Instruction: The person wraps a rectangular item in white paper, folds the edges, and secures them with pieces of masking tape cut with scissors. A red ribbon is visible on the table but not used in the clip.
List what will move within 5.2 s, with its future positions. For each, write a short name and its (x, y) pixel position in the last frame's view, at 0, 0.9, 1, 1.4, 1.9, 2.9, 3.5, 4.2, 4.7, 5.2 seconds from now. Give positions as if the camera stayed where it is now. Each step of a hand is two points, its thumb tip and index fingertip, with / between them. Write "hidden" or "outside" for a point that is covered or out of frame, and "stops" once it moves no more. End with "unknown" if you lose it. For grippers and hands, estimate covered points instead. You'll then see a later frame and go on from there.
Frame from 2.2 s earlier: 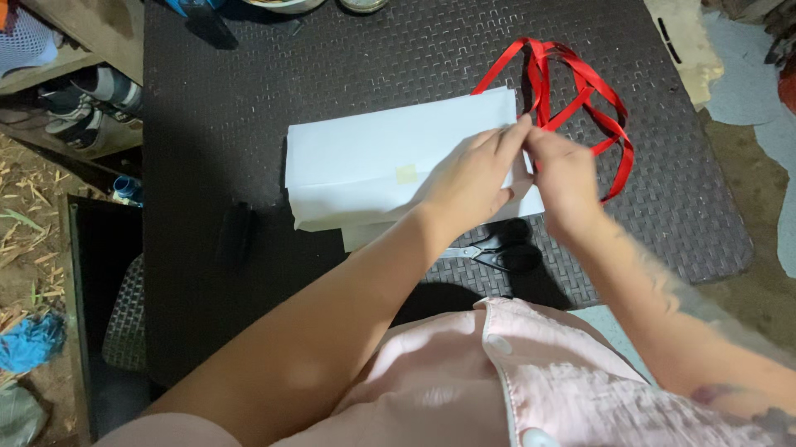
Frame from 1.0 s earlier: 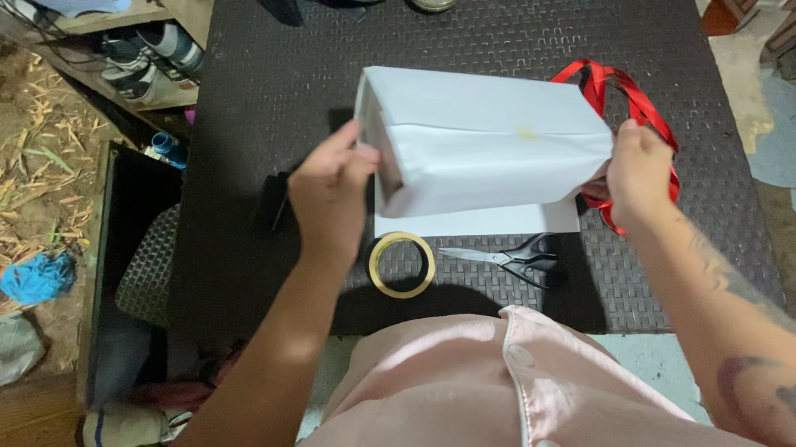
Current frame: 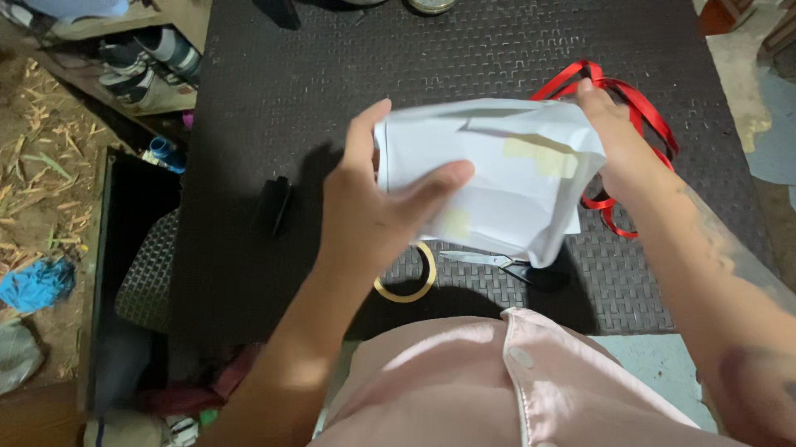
box wrapped in white paper: (488, 176) (522, 172) (519, 170) (520, 140) (504, 138) (512, 130) stops
roll of masking tape: (404, 269) (404, 269) (404, 269) (404, 269) (404, 269) (453, 268) (472, 243) (474, 253) stops
left hand: (468, 168)/(392, 104) (506, 173)/(468, 126) (504, 173)/(468, 126) (491, 176)/(475, 172) (469, 246)/(472, 244) (461, 277)/(453, 280) (492, 271)/(477, 260) (491, 256)/(484, 211) stops
right hand: (588, 79)/(555, 92) (550, 141)/(559, 106) (553, 145)/(557, 119) (552, 165)/(539, 159) (518, 255)/(505, 241) (474, 260)/(463, 237) (493, 217)/(490, 218) (494, 216)/(498, 212) (507, 194)/(528, 160) (493, 212)/(514, 177)

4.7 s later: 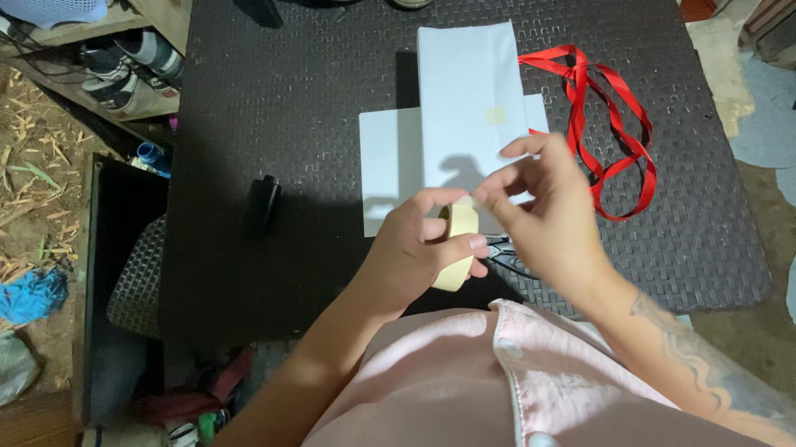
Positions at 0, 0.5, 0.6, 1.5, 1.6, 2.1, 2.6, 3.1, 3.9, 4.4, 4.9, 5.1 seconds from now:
roll of masking tape: (455, 247) (454, 251) (455, 254) (455, 257) (451, 256) (442, 251) (443, 248) (445, 246) stops
black-handled scissors: (499, 251) (499, 251) (499, 251) (499, 251) (499, 251) (499, 251) (509, 258) (523, 264) (655, 228) (582, 213) (528, 207) (526, 207)
left hand: (474, 242)/(467, 200) (471, 244)/(464, 204) (471, 246)/(462, 205) (478, 246)/(469, 212) (474, 248)/(465, 212) (437, 204)/(453, 203) (437, 200)/(456, 198) (456, 220)/(448, 190) (457, 217)/(454, 185) stops
right hand: (485, 187)/(504, 153) (473, 207)/(493, 170) (476, 207)/(500, 169) (495, 201)/(517, 167) (515, 208)/(521, 188) (527, 279)/(509, 252) (549, 273)/(531, 247) (565, 281)/(554, 250) (713, 285)/(659, 225) (616, 265)/(580, 208) (556, 247)/(529, 209) (548, 245)/(536, 210)

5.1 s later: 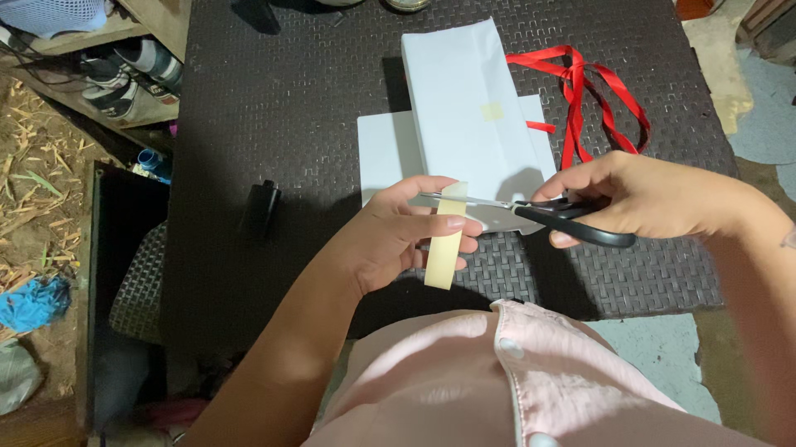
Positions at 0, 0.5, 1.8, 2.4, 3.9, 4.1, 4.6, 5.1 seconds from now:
roll of masking tape: (443, 243) (429, 259) (381, 263) stops
black-handled scissors: (526, 209) (524, 227) (498, 276) stops
small piece of masking tape: hidden (440, 199) (486, 227) (489, 223) (555, 163) (558, 172) (519, 185) (502, 190)
left hand: (457, 220)/(458, 186) (447, 238)/(441, 197) (476, 222)/(479, 217) (483, 223)/(487, 220) (504, 238)/(507, 187) (492, 239)/(511, 197) (487, 235)/(505, 216) (489, 233)/(501, 220)
right hand: (548, 246)/(536, 212) (547, 271)/(536, 231) (487, 267)/(504, 271) (493, 227)/(503, 219) (536, 194)/(558, 167) (555, 178)/(560, 171) (527, 191)/(527, 189) (507, 193)/(510, 195)

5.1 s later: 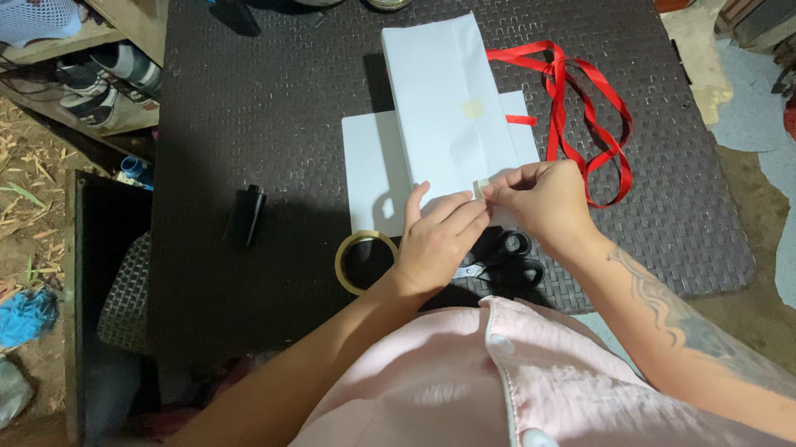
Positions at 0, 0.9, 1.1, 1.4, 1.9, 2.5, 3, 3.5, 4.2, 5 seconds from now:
small piece of masking tape: (484, 186) (483, 190) (484, 190) (486, 191) (489, 192) (489, 192) (489, 192) (489, 192) (483, 110) (479, 124)
left hand: (472, 229)/(484, 215) (468, 231)/(480, 221) (468, 231)/(480, 224) (467, 233)/(480, 225) (468, 232)/(487, 214) (460, 188)/(456, 159) (494, 212)/(487, 158) (432, 220)/(423, 178) (388, 178)/(380, 131) (411, 172)/(414, 160)
right hand: (489, 188)/(492, 191) (495, 188)/(501, 188) (495, 189)/(501, 189) (492, 192)/(499, 191) (509, 182)/(534, 189) (491, 184)/(525, 180) (516, 185)/(498, 178) (533, 184)/(527, 175) (534, 165)/(530, 134) (517, 161)/(509, 147)

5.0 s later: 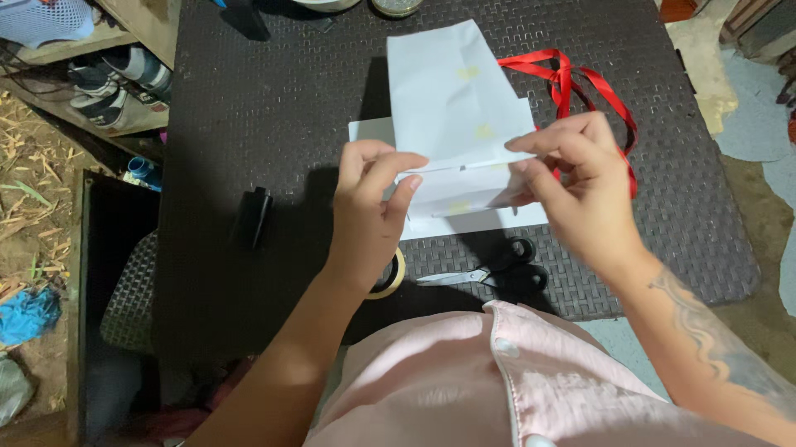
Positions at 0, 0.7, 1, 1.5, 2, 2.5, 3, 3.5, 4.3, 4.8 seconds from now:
roll of masking tape: (377, 268) (377, 261) (385, 258) (424, 254) (429, 249) (428, 233) (430, 241) (440, 240) (446, 267) (438, 276)
small piece of masking tape: (485, 130) (478, 180) stops
left hand: (417, 177)/(420, 165) (408, 310)/(385, 289) (406, 282)/(387, 283) (432, 264)/(430, 267) (442, 271)/(432, 270) (445, 265)/(434, 260) (450, 277)/(431, 270) (452, 263)/(439, 262) (461, 257)/(454, 220) (452, 257)/(445, 233)
right hand: (523, 167)/(514, 153) (524, 227)/(522, 218) (484, 243)/(468, 235) (445, 248)/(432, 226) (449, 237)/(438, 223) (463, 225)/(454, 217) (463, 226)/(464, 237) (469, 225)/(471, 227) (479, 222)/(479, 224) (488, 222)/(487, 210)

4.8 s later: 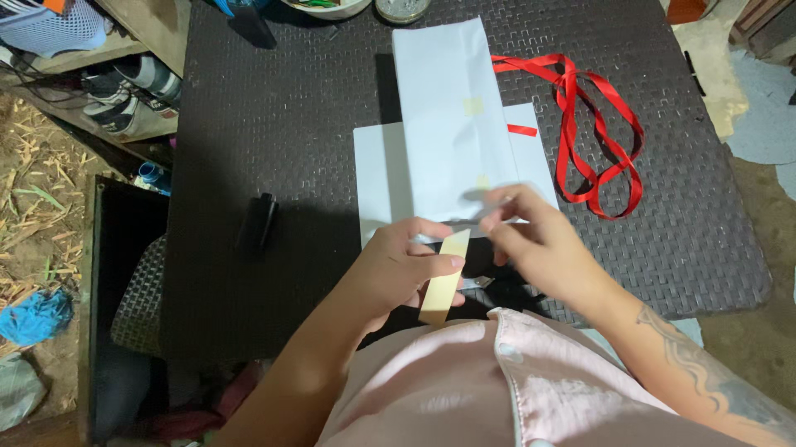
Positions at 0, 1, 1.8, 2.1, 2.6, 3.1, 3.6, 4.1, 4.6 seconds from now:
roll of masking tape: (442, 279) (444, 267) (437, 260) (428, 255) (432, 254) (442, 260) (447, 268) (445, 276) (444, 279)
black-handled scissors: (489, 282) (510, 284) (562, 238) (554, 230) (548, 237) (542, 237) (535, 239) (534, 244) (531, 251)
left hand: (456, 261)/(449, 236) (437, 223)/(448, 228) (429, 212)/(435, 215) (420, 207)/(429, 209) (429, 210)/(435, 211) (440, 219)/(447, 220) (449, 228)/(452, 223) (450, 237)/(451, 226) (450, 247)/(447, 233)
right hand: (492, 226)/(490, 213) (554, 296)/(524, 260) (577, 292)/(566, 241) (566, 279)/(554, 232) (559, 287)/(549, 244) (553, 280)/(542, 245) (550, 280)/(543, 238) (549, 279)/(547, 232) (534, 296)/(542, 238)

